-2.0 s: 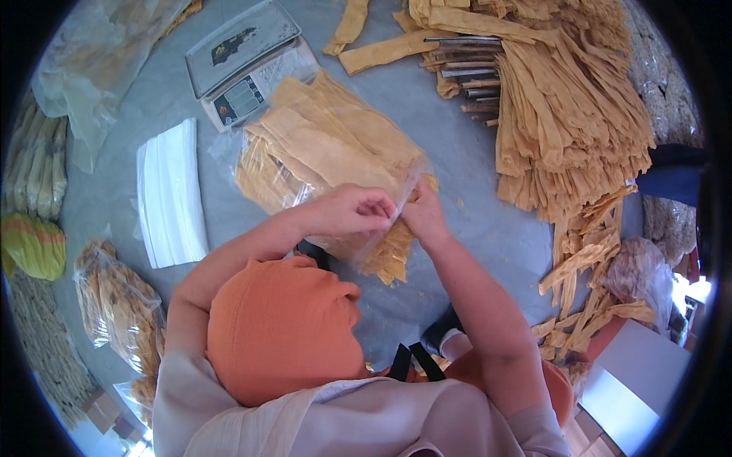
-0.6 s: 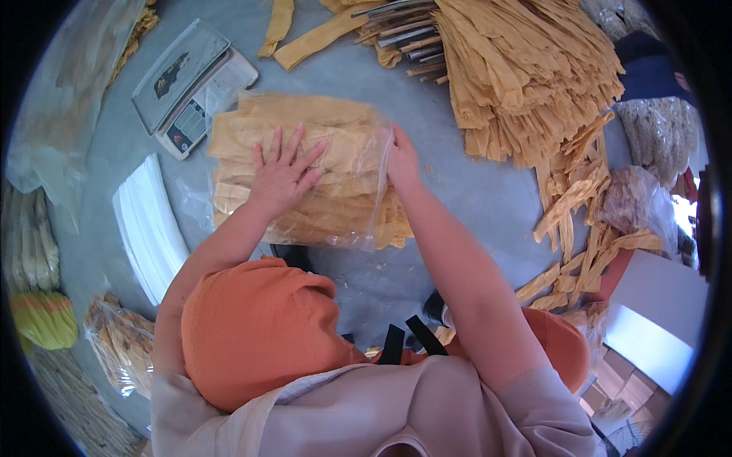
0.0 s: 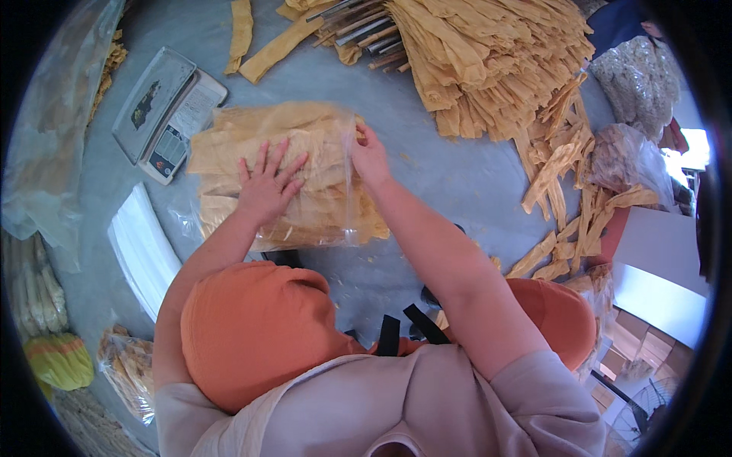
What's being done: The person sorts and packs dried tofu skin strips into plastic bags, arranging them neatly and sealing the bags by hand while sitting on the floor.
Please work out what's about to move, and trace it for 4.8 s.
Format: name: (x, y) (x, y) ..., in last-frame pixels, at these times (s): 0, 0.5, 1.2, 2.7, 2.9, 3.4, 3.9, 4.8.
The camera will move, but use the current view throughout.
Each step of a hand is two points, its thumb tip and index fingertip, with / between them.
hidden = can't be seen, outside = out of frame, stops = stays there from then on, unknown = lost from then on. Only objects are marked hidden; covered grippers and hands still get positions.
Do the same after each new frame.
clear plastic bag of tofu skin strips: (280, 177) (287, 172) (335, 180) (321, 175) stops
small bunch of dried tofu skin strips: hidden hidden (462, 278) (542, 215) (526, 157) (485, 187) (523, 192) (498, 123)
left hand: (299, 182)/(303, 156) (278, 178)/(292, 149) (421, 233)/(430, 208) (534, 219)/(555, 204) (528, 176)/(527, 156) (489, 207)/(486, 186) (534, 203)/(533, 180) (493, 32)/(478, 39)
right hand: (345, 135)/(353, 126) (550, 185)/(549, 170) (442, 302)/(468, 292) (569, 228)/(561, 206) (511, 231)/(517, 209) (498, 232)/(490, 219) (533, 218)/(509, 213) (522, 142)/(500, 100)

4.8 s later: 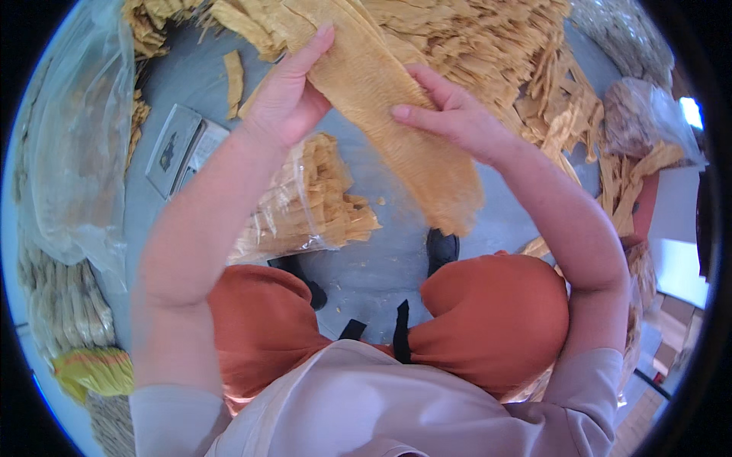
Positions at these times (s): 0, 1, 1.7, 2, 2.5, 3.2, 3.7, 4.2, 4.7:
clear plastic bag of tofu skin strips: (286, 203) (263, 195) (262, 199) (256, 197) (251, 196) (256, 196) (281, 200) (280, 200) (287, 202)
small bunch of dried tofu skin strips: (380, 105) (330, 158) (323, 176) (344, 201) (349, 209) (322, 217) (308, 221) (297, 224) (299, 229)
left hand: (323, 33)/(342, 40) (324, 186)/(318, 158) (303, 195)/(302, 191) (277, 190)/(280, 188) (295, 213)/(286, 199) (277, 183)/(281, 176) (211, 182)/(216, 183) (203, 194)/(215, 192) (219, 202)/(209, 197)
right hand: (397, 113)/(386, 82) (335, 157)/(334, 140) (340, 186)/(333, 168) (360, 208)/(352, 194) (375, 201)/(361, 188) (332, 214)/(324, 196) (333, 221)/(340, 199) (329, 229)/(345, 221) (343, 260)/(353, 259)

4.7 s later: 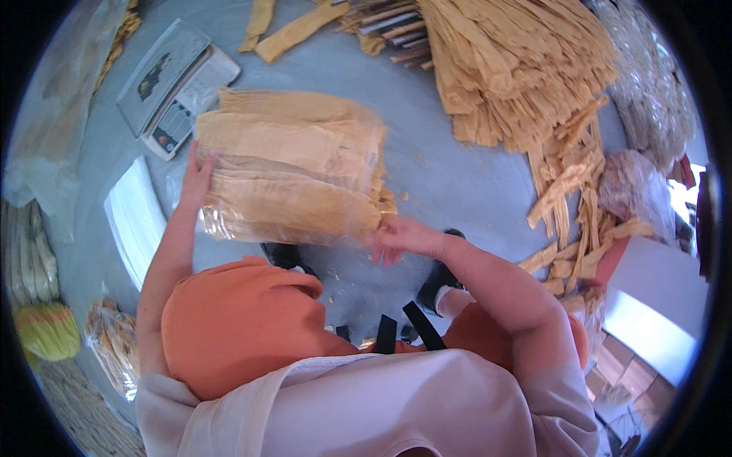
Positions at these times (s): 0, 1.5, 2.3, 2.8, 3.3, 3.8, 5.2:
clear plastic bag of tofu skin strips: (292, 167) (299, 156) (305, 127) stops
thick bunch of dried tofu skin strips: hidden (593, 209) (554, 190) (560, 203) (560, 184) (578, 194) (560, 173)
left hand: (211, 154)/(195, 143) (307, 184)/(318, 144) (453, 189)/(452, 174) (519, 216)/(532, 213) (518, 182)/(509, 177) (553, 184)/(545, 178) (520, 169)/(511, 159)
right hand: (368, 258)/(370, 253) (546, 192)/(541, 172) (524, 214)/(529, 218) (537, 220)/(527, 223) (526, 209)/(537, 205) (563, 190)/(567, 175) (508, 188)/(519, 185)

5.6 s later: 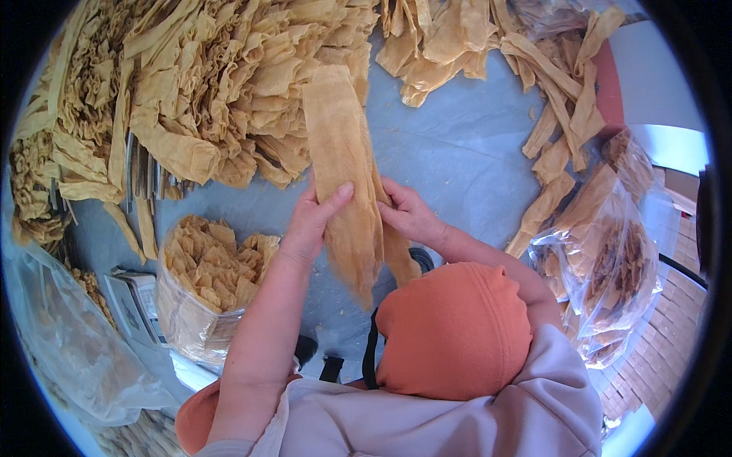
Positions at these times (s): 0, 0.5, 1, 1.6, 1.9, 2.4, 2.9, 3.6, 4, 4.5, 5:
clear plastic bag of tofu skin strips: (208, 288) (208, 288) (208, 288) (208, 288) (208, 288) (208, 288) (208, 288) (205, 288) (210, 287) (205, 295) (199, 306)
thick bunch of dried tofu skin strips: (349, 185) (323, 175) (300, 212) (278, 243) (192, 232) (141, 427) (152, 436) (155, 296) (190, 284) (223, 289) (233, 272)
left hand: (342, 187)/(343, 172) (324, 177)/(318, 162) (294, 218)/(293, 203) (263, 247)/(264, 225) (158, 284)/(137, 206) (105, 451)/(63, 382) unknown
right hand: (371, 203)/(361, 181) (404, 113)/(394, 106) (411, 207)/(406, 179) (410, 168)/(436, 132) (313, 193)/(277, 47) (127, 449)/(63, 357) (181, 453)/(105, 400) (153, 323)/(141, 257) (193, 308)/(185, 258) (228, 308)/(224, 271) (242, 287)/(234, 257)

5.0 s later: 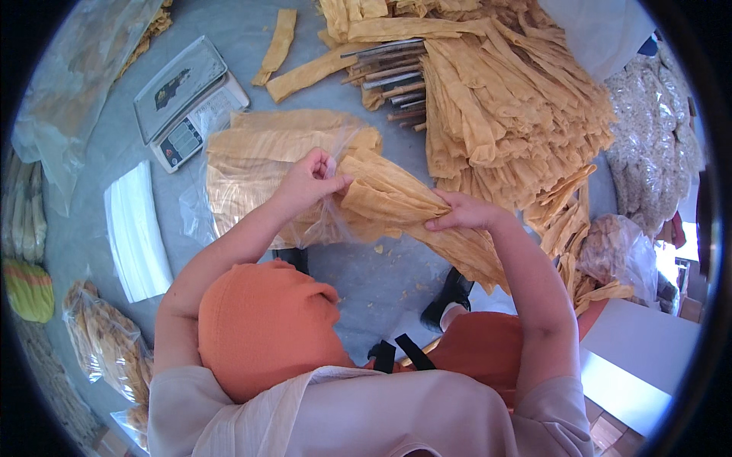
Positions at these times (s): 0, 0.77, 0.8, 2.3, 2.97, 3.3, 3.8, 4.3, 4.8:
clear plastic bag of tofu skin strips: (288, 178) (286, 179) (285, 179) (296, 178) (289, 172) (285, 172) (291, 174) (300, 180) (303, 181)
thick bunch of dried tofu skin strips: (416, 211) (413, 209) (412, 209) (390, 206) (388, 209) (383, 207) (365, 203) (357, 215) (337, 204)
left hand: (347, 175)/(331, 170) (352, 187)/(332, 168) (352, 187)/(333, 168) (296, 166)/(297, 130) (361, 206)/(340, 196) (360, 204)/(352, 205) (322, 151)/(323, 151) (217, 138)/(221, 135) (221, 137)/(224, 132)
right hand: (428, 230)/(419, 203) (418, 231)/(408, 188) (415, 231)/(406, 186) (401, 224)/(386, 189) (389, 219)/(384, 191) (399, 216)/(392, 193) (389, 215)/(383, 181) (427, 246)/(420, 205) (377, 213)/(381, 182)

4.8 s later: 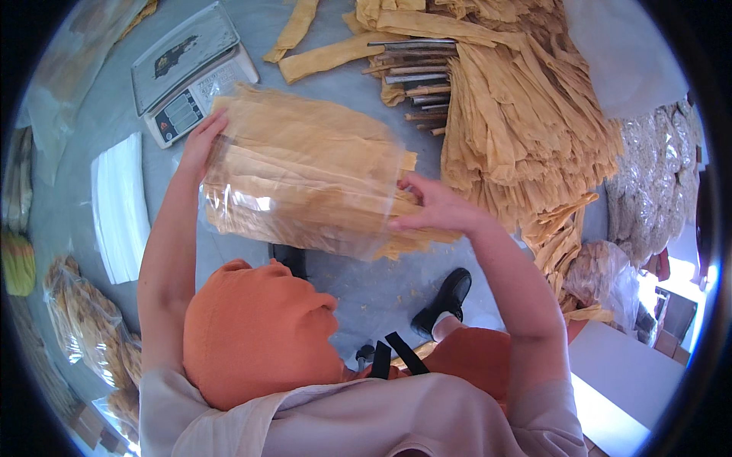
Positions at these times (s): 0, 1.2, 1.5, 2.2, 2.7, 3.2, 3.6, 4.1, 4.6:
thick bunch of dried tofu skin strips: (349, 208) (317, 199) hidden hidden hidden hidden hidden hidden hidden
left hand: (223, 118)/(226, 111) (210, 122)/(210, 114) (333, 184)/(343, 148) (346, 192)/(347, 149) (353, 199)/(370, 168) (353, 199)/(362, 163) (353, 203)/(363, 163) (332, 192)/(345, 155) unknown
right hand: (393, 224)/(396, 189) (406, 184)/(406, 178) (394, 205)/(400, 192) (386, 210)/(397, 189) (365, 202)/(390, 171) (367, 182)/(375, 171) (406, 174)/(400, 186) (577, 283)/(561, 285) (369, 203)/(376, 184)

